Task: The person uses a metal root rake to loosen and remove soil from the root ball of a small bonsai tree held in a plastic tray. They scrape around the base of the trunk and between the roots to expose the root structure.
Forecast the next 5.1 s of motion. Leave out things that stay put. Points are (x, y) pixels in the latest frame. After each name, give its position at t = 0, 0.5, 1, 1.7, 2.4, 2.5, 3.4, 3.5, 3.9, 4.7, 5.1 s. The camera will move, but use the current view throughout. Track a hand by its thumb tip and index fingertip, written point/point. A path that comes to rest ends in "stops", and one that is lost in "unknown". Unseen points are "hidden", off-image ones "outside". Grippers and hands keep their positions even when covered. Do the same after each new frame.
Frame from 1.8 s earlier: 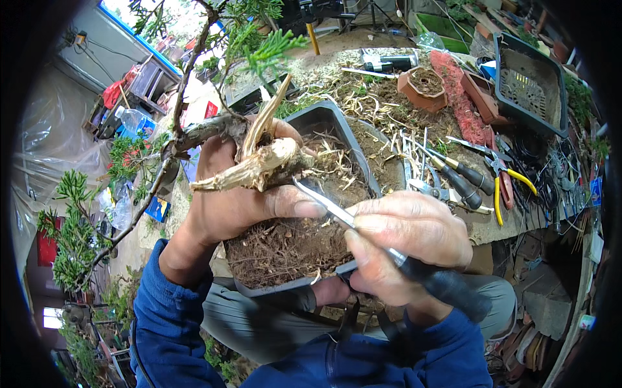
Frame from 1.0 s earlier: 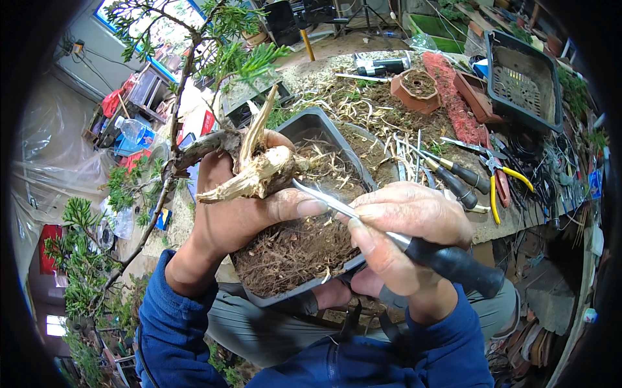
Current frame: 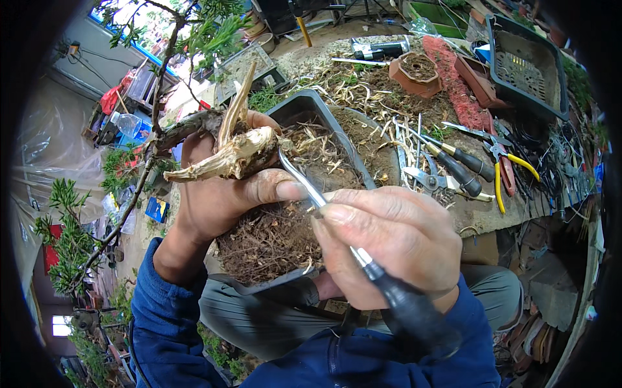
black-handled metal root rake: (363, 259) (399, 225) (414, 167) (376, 129) (471, 243) (457, 220) (410, 201) (408, 207) (418, 193) (421, 234) (407, 231)
juniper bonsai tree with root ball: (245, 155) (250, 159) (265, 154) (273, 144) (267, 148) (267, 149) (252, 145) (257, 140) (262, 138) stops
left hand: (305, 192)/(274, 137) (315, 193)/(279, 155) (313, 204)/(290, 122) (297, 180)/(289, 133) (290, 181)/(282, 131) (289, 182)/(282, 131) (292, 169)/(288, 130) (296, 155)/(285, 128) (305, 153)/(288, 130) (275, 179)/(288, 127) (277, 182)/(292, 127)
right hand: (322, 225)/(332, 211) (343, 220)/(353, 201) (344, 136)/(349, 108) (308, 140)/(308, 116) (426, 189)/(407, 141) (435, 178)/(405, 143) (431, 134)/(353, 146) (427, 139)/(355, 147) (439, 151)/(357, 145) (379, 224)/(382, 174) (358, 258)/(360, 188)

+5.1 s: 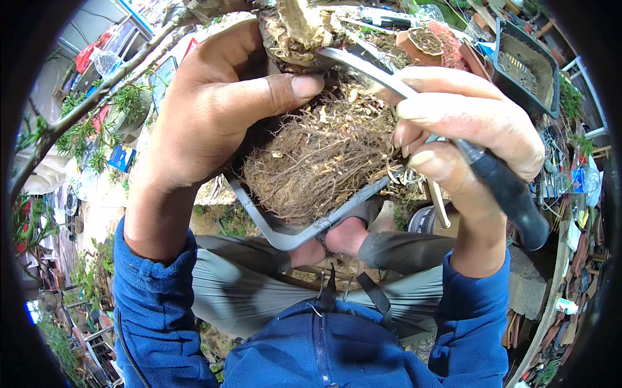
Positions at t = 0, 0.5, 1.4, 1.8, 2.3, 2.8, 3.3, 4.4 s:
black-handled metal root rake: (465, 147) (476, 127) (458, 109) (453, 115) (467, 104) (412, 31) (406, 57) (505, 77)
juniper bonsai tree with root ball: (296, 44) (295, 52) (287, 53) (284, 52) (286, 51) (296, 57) (301, 52) (307, 51)
gray plastic tray: (319, 144) (320, 136) (305, 129) (305, 125) (305, 125) (309, 128) (308, 124) (315, 131)
left hand: (309, 88)/(325, 45) (307, 93)/(314, 41) (295, 98)/(311, 43) (293, 97)/(312, 37) (296, 82)/(308, 34) (267, 85)/(284, 54) (248, 71)/(260, 39) (242, 99)/(251, 56)
right hand: (408, 177)/(411, 103) (434, 166)/(418, 103) (437, 150)/(409, 98) (423, 162)/(399, 101) (454, 122)/(426, 79) (339, 31)/(343, 12) (347, 65)/(359, 35) (442, 46)/(459, 41)

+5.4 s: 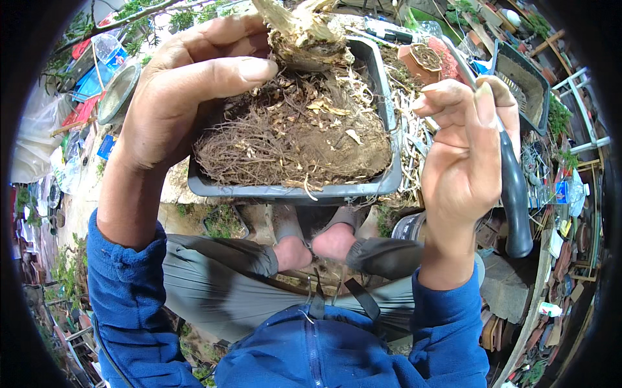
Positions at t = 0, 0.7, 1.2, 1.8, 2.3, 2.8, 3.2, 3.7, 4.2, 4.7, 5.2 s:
black-handled metal root rake: (501, 136) (517, 80) (505, 37) (500, 40) (446, 162) (465, 94) (484, 108) (388, 160) (407, 210) (457, 210) (467, 195)
juniper bonsai tree with root ball: (306, 47) (307, 40) (301, 45) (304, 42) (299, 47) (301, 48) (303, 45) (304, 46) (313, 50) (325, 47) (323, 45)
gray plastic tray: (296, 124) (297, 123) (297, 123) (297, 123) (297, 123) (297, 123) (297, 123) (297, 123) (304, 129) (322, 138) (326, 135)
left hand: (255, 63)/(282, 32) (330, 77)/(305, 41) (334, 76)/(307, 39) (338, 79)/(316, 45) (331, 79)/(313, 50) (315, 75)/(306, 40) (316, 78)/(314, 43) (330, 80)/(309, 45) (335, 77)/(310, 52) (367, 75)/(318, 57) (379, 79)/(306, 66)
right hand: (513, 110)/(458, 67) (481, 38)/(452, 42) (447, 5)/(416, 11) outside/(391, 0) (381, 156)/(382, 114) (484, 47)/(407, 53) (445, 67)/(396, 55) (351, 183)/(352, 146) (345, 179)/(358, 132) (394, 248)/(424, 143) (399, 154)/(399, 97)

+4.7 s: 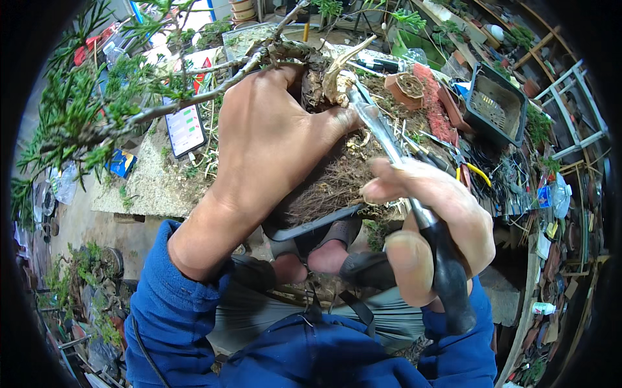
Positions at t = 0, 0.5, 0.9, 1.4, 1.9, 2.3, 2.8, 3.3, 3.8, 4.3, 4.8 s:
black-handled metal root rake: (420, 209) (427, 198) (387, 206) (396, 207) (383, 201) (391, 223) (371, 199) (385, 203) (376, 221) (422, 204) (417, 203)
left hand: (358, 112)/(319, 95) (368, 115)/(309, 102) (365, 113)/(315, 103) (361, 114)/(324, 98) (361, 116)/(324, 94) (361, 117)/(321, 99) (361, 111)/(325, 95) (348, 127)/(320, 99) (326, 120)/(333, 81) (317, 114)/(306, 106) (305, 122)/(292, 102)
right hand: (379, 237)/(396, 167) (379, 175)/(380, 137) (349, 208)/(360, 170) (358, 206)/(367, 171) (352, 216)/(364, 173) (337, 213)/(366, 167) (341, 205)/(351, 167) (351, 214)/(362, 172) (350, 239)/(358, 199) (399, 223)/(399, 171) (383, 220)/(396, 174)

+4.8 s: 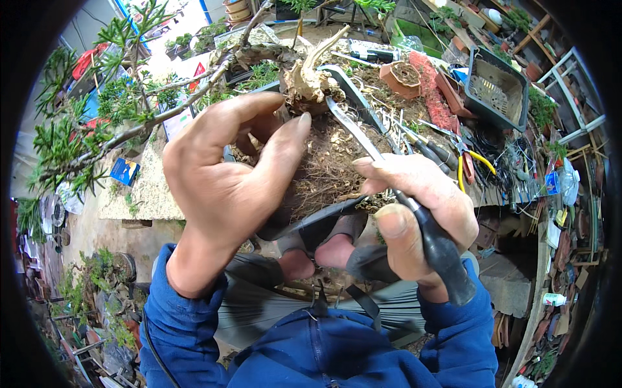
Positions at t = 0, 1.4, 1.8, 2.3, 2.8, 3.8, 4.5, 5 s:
black-handled metal root rake: (404, 197) (430, 63) (406, 37) (395, 157) (410, 65) (415, 82) (378, 169) (450, 146)
juniper bonsai tree with root ball: (306, 89) (282, 101) (276, 92) (276, 101) (281, 104) (280, 104) (278, 103) (284, 104)
gray plastic tray: (316, 157) (319, 149) (296, 141) (290, 136) stops
left hand: (286, 121)/(272, 103) (304, 143)/(284, 83) (323, 111)/(297, 94) (305, 114)/(290, 95) (318, 113)/(286, 94) (320, 112)/(279, 99) (317, 112)/(291, 93) (193, 102)/(209, 72)
right hand: (369, 216)/(381, 167) (404, 48)/(380, 55) (361, 30)/(355, 45) (354, 148)/(357, 127) (370, 53)/(365, 74) (370, 70)/(371, 87) (354, 179)/(348, 138) (448, 141)/(428, 123)

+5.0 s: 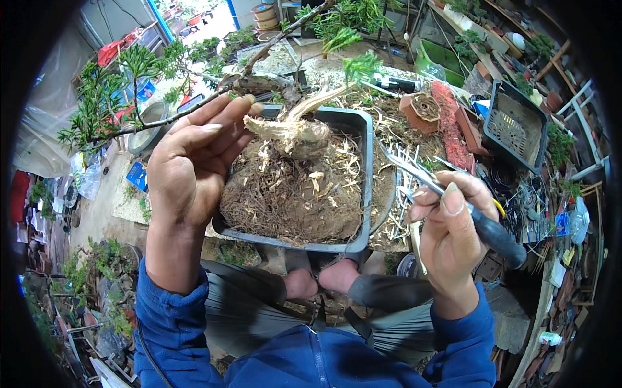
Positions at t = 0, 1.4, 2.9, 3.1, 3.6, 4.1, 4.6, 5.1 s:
black-handled metal root rake: (457, 201) (357, 265) (398, 173) (408, 172) (482, 180) (448, 248) (409, 217) (412, 139)
juniper bonsai tree with root ball: (299, 138) (332, 123) (338, 127) (338, 126) (333, 123) (322, 114) (297, 112) (305, 113)
gray plastic tray: (296, 181) (301, 200) (317, 198) (320, 196) (332, 198) (338, 197) (320, 178) (323, 175)
left hand: (209, 129)/(227, 98) (265, 179)/(266, 148) (278, 195)/(283, 169) (279, 194)/(282, 170) (270, 189)/(277, 165) (301, 168)/(282, 121) (308, 148)/(307, 112) (330, 136)/(302, 117)
right hand: (455, 197)/(439, 174) (330, 270)/(331, 230) (350, 165)/(360, 147) (359, 166)/(364, 146) (444, 180)/(477, 141) (436, 270)/(465, 201) (378, 223)/(413, 174) (395, 142)/(397, 126)

